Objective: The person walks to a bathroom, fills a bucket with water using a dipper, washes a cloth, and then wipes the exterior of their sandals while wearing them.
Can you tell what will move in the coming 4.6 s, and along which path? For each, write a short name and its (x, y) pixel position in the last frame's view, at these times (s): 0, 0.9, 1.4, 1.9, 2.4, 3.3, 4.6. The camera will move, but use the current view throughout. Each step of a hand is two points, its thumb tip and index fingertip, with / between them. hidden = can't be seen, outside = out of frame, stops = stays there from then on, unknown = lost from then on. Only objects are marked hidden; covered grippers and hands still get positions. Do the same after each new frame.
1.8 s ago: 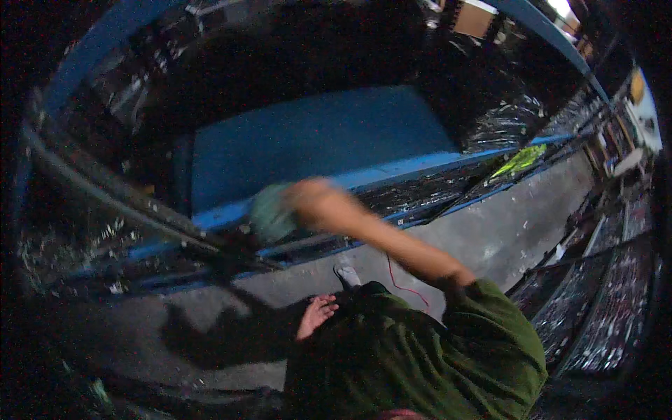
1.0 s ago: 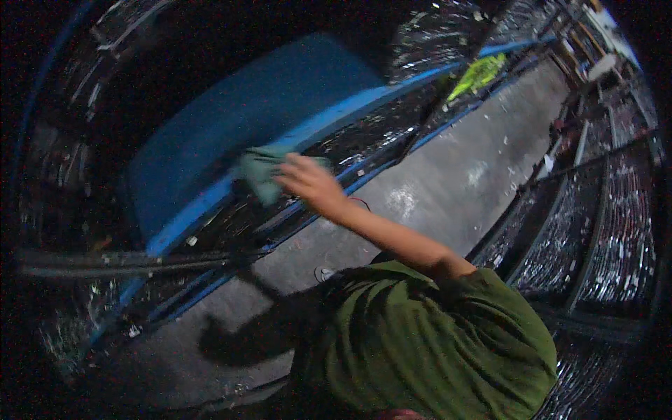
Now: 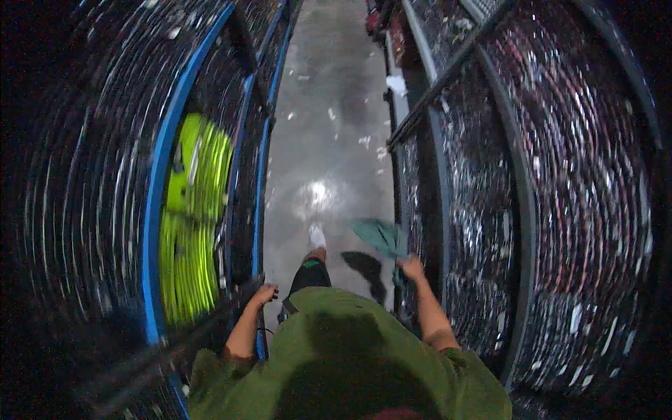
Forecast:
green cleaning cloth: (380, 237) (358, 16) outside outside outside outside outside
left hand: (276, 285)/(278, 289) (309, 26)/(311, 32) outside outside outside outside outside
right hand: (399, 261)/(407, 261) (363, 10)/(365, 16) outside outside outside outside outside

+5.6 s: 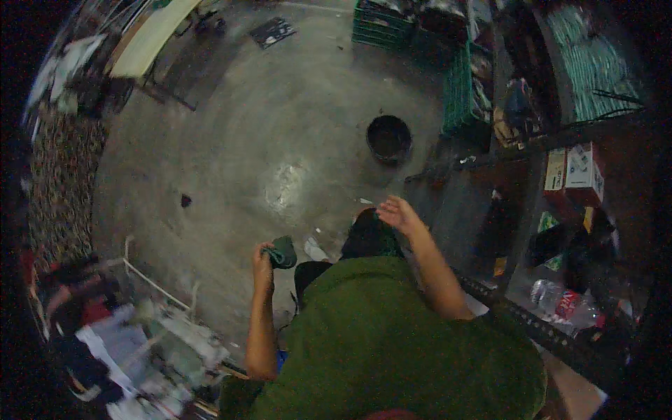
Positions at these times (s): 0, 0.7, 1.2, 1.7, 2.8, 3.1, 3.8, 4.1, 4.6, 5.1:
green cleaning cloth: (281, 252) (323, 159) (286, 154) (204, 168) (72, 217) (69, 228) (72, 262) (70, 303) hidden hidden
black plastic bucket: (388, 140) (382, 141) (381, 126) (319, 92) (87, 148) (68, 168) (52, 242) (53, 270) (62, 315) (76, 349)
left hand: (266, 251)/(271, 246) (312, 159)/(314, 164) (275, 160)/(270, 164) (201, 165)/(203, 170) (70, 227)/(73, 224) (68, 239)/(69, 238) (73, 274)/(75, 274) (70, 311)/(73, 311) unknown
right hand: (393, 196)/(387, 201) (380, 171)/(377, 175) (383, 159)/(381, 164) (353, 109)/(359, 114) (87, 130)/(88, 130) (66, 154)/(67, 154) (49, 231)/(50, 230) (49, 261)/(50, 261) (60, 310)/(60, 310) (73, 345)/(74, 345)

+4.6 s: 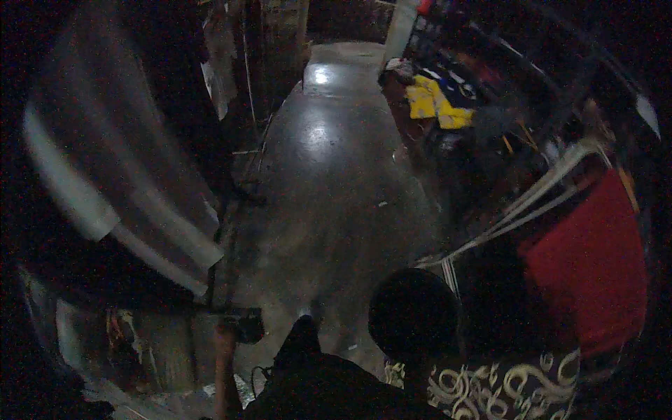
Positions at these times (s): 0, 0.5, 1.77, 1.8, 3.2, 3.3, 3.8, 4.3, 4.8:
green cleaning cloth: hidden hidden hidden hidden (320, 4) (316, 3) (296, 3) (280, 5) (267, 6)
black plastic bucket: (413, 313) (397, 158) (358, 35) (358, 32) (340, 5) (336, 3) outside outside (269, 0)
right hand: (418, 337)/(416, 338) (396, 177)/(395, 180) (362, 36)/(362, 37) (362, 32)/(362, 33) (347, 5)/(347, 6) (343, 4)/(343, 4) outside outside outside

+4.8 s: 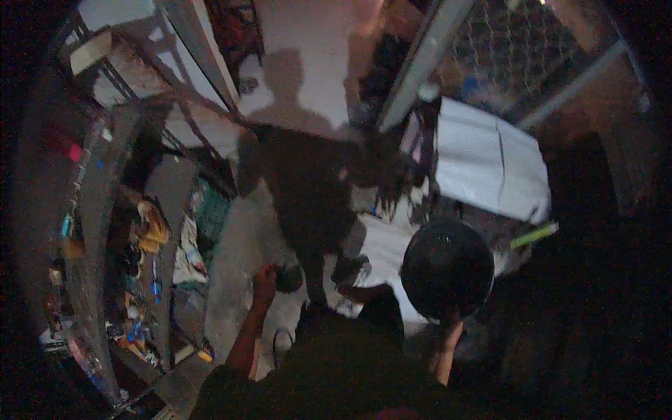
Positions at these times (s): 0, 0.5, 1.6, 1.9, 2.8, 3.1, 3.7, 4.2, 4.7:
green cleaning cloth: (288, 278) (254, 194) (278, 28) (303, 8) outside outside outside outside outside
black plastic bucket: (447, 270) (387, 149) (324, 15) outside outside outside outside outside outside
left hand: (275, 274)/(277, 271) (229, 200)/(234, 202) (275, 21)/(280, 25) outside/(307, 4) outside outside outside outside outside
right hand: (455, 317)/(453, 308) (404, 178)/(403, 176) (335, 19)/(333, 22) outside outside outside outside outside outside

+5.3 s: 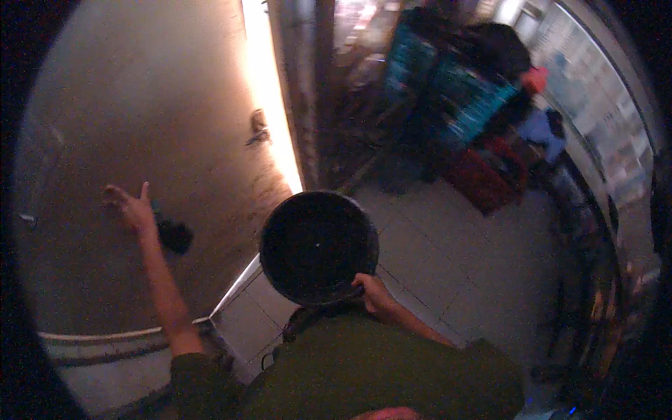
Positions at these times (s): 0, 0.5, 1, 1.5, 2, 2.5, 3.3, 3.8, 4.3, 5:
green cleaning cloth: (173, 233) (176, 230) (242, 213) (253, 159) (231, 146) (243, 126) (245, 78) (241, 73) (238, 69) (246, 63)
black plastic bucket: (318, 248) (291, 218) (330, 199) (307, 155) (275, 121) (248, 102) (240, 65) (243, 58) stops
beige door with lever handle: (147, 173) (152, 180) (189, 165) (187, 154) (166, 90) stops
pair of black sandals: hidden hidden hidden (386, 25) (386, 25) (386, 25) (386, 25) (386, 25) (407, 35) outside
left hand: (145, 181)/(110, 184) (154, 199)/(122, 204) (223, 187)/(213, 183) (243, 152)/(240, 163) (225, 134)/(221, 142) (243, 114)/(247, 117) (239, 76)/(241, 76) (231, 67)/(234, 70) (231, 63)/(232, 67) (242, 62)/(245, 62)
right hand: (358, 280)/(357, 283) (330, 243)/(324, 241) (358, 222)/(356, 223) (329, 170)/(329, 172) (295, 126)/(295, 127) (266, 106)/(265, 106) (349, 24)/(352, 25) outside/(425, 5) (419, 37)/(439, 42) outside

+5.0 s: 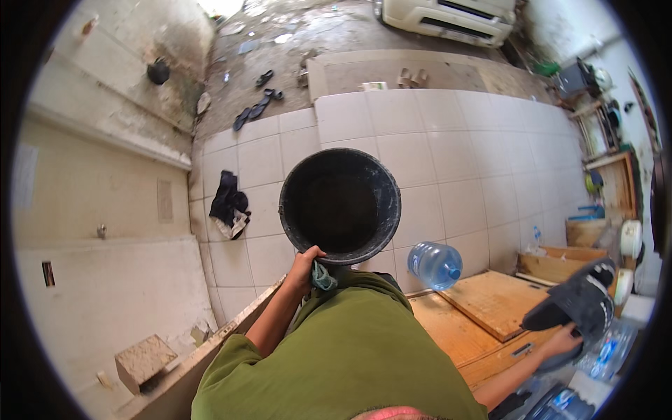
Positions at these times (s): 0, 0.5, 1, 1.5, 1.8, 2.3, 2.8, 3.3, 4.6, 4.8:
green cleaning cloth: (322, 276) (287, 283) (277, 268) (317, 219) (337, 183) (281, 194) (329, 265) (238, 211) (113, 230) (114, 225)
black plastic bucket: (340, 206) (285, 211) (274, 202) (338, 156) (399, 132) (465, 105) (387, 69) (241, 59) (135, 142) (135, 146)
pair of black sandals: (575, 307) (426, 200) (346, 167) (346, 167) (346, 167) (346, 167) hidden hidden hidden hidden
cream door with round knob and vent: (100, 191) (100, 191) (100, 191) (100, 191) (100, 191) (100, 191) (100, 191) (100, 191) (82, 191) (84, 181)
left hand: (321, 252)/(324, 257) (279, 259)/(282, 263) (269, 246)/(272, 249) (318, 193)/(322, 199) (356, 145)/(354, 151) (282, 192)/(284, 201) (303, 251)/(308, 260) (227, 214)/(233, 220) (93, 229)/(90, 239) (97, 226)/(93, 231)
right hand: (580, 319)/(585, 322) (429, 201)/(436, 206) (377, 199)/(380, 200) (369, 189)/(365, 190) (420, 165)/(420, 164) (478, 138)/(478, 137) (414, 89)/(413, 89) (268, 57)/(269, 56) (142, 143)/(146, 140) (143, 147)/(144, 145)

